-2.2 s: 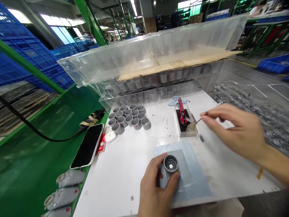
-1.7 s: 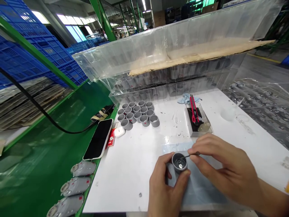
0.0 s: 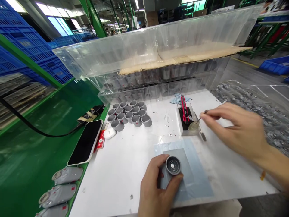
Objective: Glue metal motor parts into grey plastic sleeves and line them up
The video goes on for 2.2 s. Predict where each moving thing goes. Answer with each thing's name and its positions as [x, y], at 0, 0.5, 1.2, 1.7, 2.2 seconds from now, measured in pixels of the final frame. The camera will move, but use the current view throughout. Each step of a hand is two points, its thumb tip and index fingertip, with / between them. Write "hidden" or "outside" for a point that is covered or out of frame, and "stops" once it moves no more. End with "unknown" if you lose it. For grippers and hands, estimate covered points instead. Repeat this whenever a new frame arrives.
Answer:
grey plastic sleeve: [172, 168] [177, 175] stops
thin metal applicator rod: [200, 118] [194, 170] [187, 167] [187, 164] [224, 120]
left hand: [175, 172]/[168, 158] [181, 180]/[174, 165] [178, 180]/[172, 167] [177, 180]/[171, 166] [175, 178]/[170, 164]
right hand: [203, 118]/[204, 118] [202, 169]/[198, 166] [190, 168]/[185, 167] [191, 167]/[187, 167] [233, 118]/[237, 122]

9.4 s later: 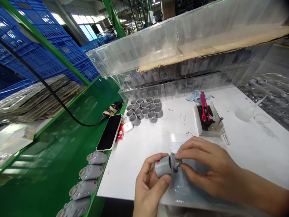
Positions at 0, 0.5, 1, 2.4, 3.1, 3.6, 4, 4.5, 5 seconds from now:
grey plastic sleeve: [164, 166] [164, 165] [167, 165] [168, 168] [185, 168] [185, 169] [183, 169] [183, 166] [181, 170]
metal motor part: [176, 162] [179, 159] [177, 162] [180, 165] [187, 167] [187, 167] [185, 168] [185, 165] hidden
white plastic glue bottle: [245, 112] [245, 112] [245, 112] [245, 112] [245, 112] [258, 106] [286, 141] [199, 155] [197, 155]
left hand: [170, 172]/[162, 157] [166, 169]/[160, 154] [174, 174]/[164, 176] [174, 173]/[156, 154] [192, 172]/[182, 159] [193, 174]/[182, 156] [186, 174]/[183, 156] [191, 172]/[182, 156] [184, 174]/[181, 157]
right hand: [186, 165]/[178, 160] [187, 162]/[182, 157] [186, 165]/[180, 159] [185, 172]/[181, 166] [246, 141]/[244, 135] [251, 107]/[247, 105] [238, 143]/[235, 127] [190, 163]/[189, 159] [188, 165]/[184, 158]

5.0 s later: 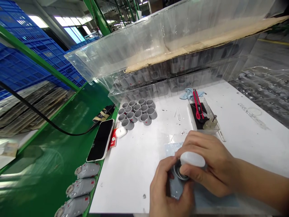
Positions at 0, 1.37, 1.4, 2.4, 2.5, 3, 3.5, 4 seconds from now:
white plastic glue bottle: [192, 160] [195, 161] [195, 161] [196, 164] [197, 164] [195, 165] stops
right hand: [184, 172]/[180, 163] [187, 173]/[184, 169] [187, 173]/[181, 167] [185, 172]/[189, 172] [185, 172]/[189, 172] [186, 174]/[187, 171] [186, 172]/[177, 163] [186, 172]/[184, 169]

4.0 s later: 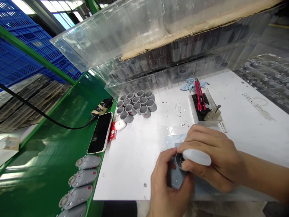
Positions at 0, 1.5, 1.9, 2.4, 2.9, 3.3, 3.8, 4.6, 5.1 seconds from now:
grey plastic sleeve: [179, 165] [179, 166] [179, 165] [180, 164] [180, 164] [179, 164] [179, 162] [178, 161] [178, 159]
left hand: [186, 168]/[177, 152] [187, 169]/[182, 151] [189, 168]/[179, 152] [184, 168]/[177, 149] [190, 165]/[184, 148] [185, 167]/[181, 150] [187, 165]/[183, 149] [184, 164]/[179, 150] [186, 162]/[181, 151]
right hand: [186, 164]/[184, 160] [187, 164]/[191, 164] [186, 164]/[190, 162] [186, 162]/[191, 161] [186, 161]/[191, 160] [187, 162]/[192, 160] [187, 162]/[192, 161] [187, 160]/[182, 156] [186, 159]/[182, 154]

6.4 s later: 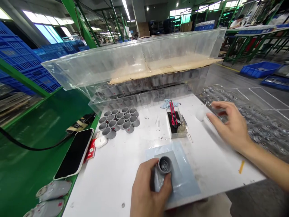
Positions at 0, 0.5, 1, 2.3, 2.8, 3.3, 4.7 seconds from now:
grey plastic sleeve: [164, 168] [161, 174] [161, 172] [160, 170] [163, 173] [169, 178] [168, 178]
thin metal applicator rod: [182, 125] [184, 124] [196, 131] [203, 120] [185, 122] [175, 173] [204, 124]
metal motor part: [165, 165] [162, 171] [162, 170] [161, 168] [164, 171] [169, 176] [168, 177]
left hand: [164, 173]/[160, 162] [160, 179]/[157, 163] [160, 178]/[157, 158] [158, 176]/[156, 157] [162, 179]/[159, 161] [162, 185]/[166, 165] [161, 182]/[165, 166]
right hand: [205, 116]/[208, 106] [185, 122]/[185, 121] [199, 129]/[200, 129] [210, 115]/[209, 117] [189, 121]/[190, 119] [182, 175]/[176, 172] [211, 121]/[213, 123]

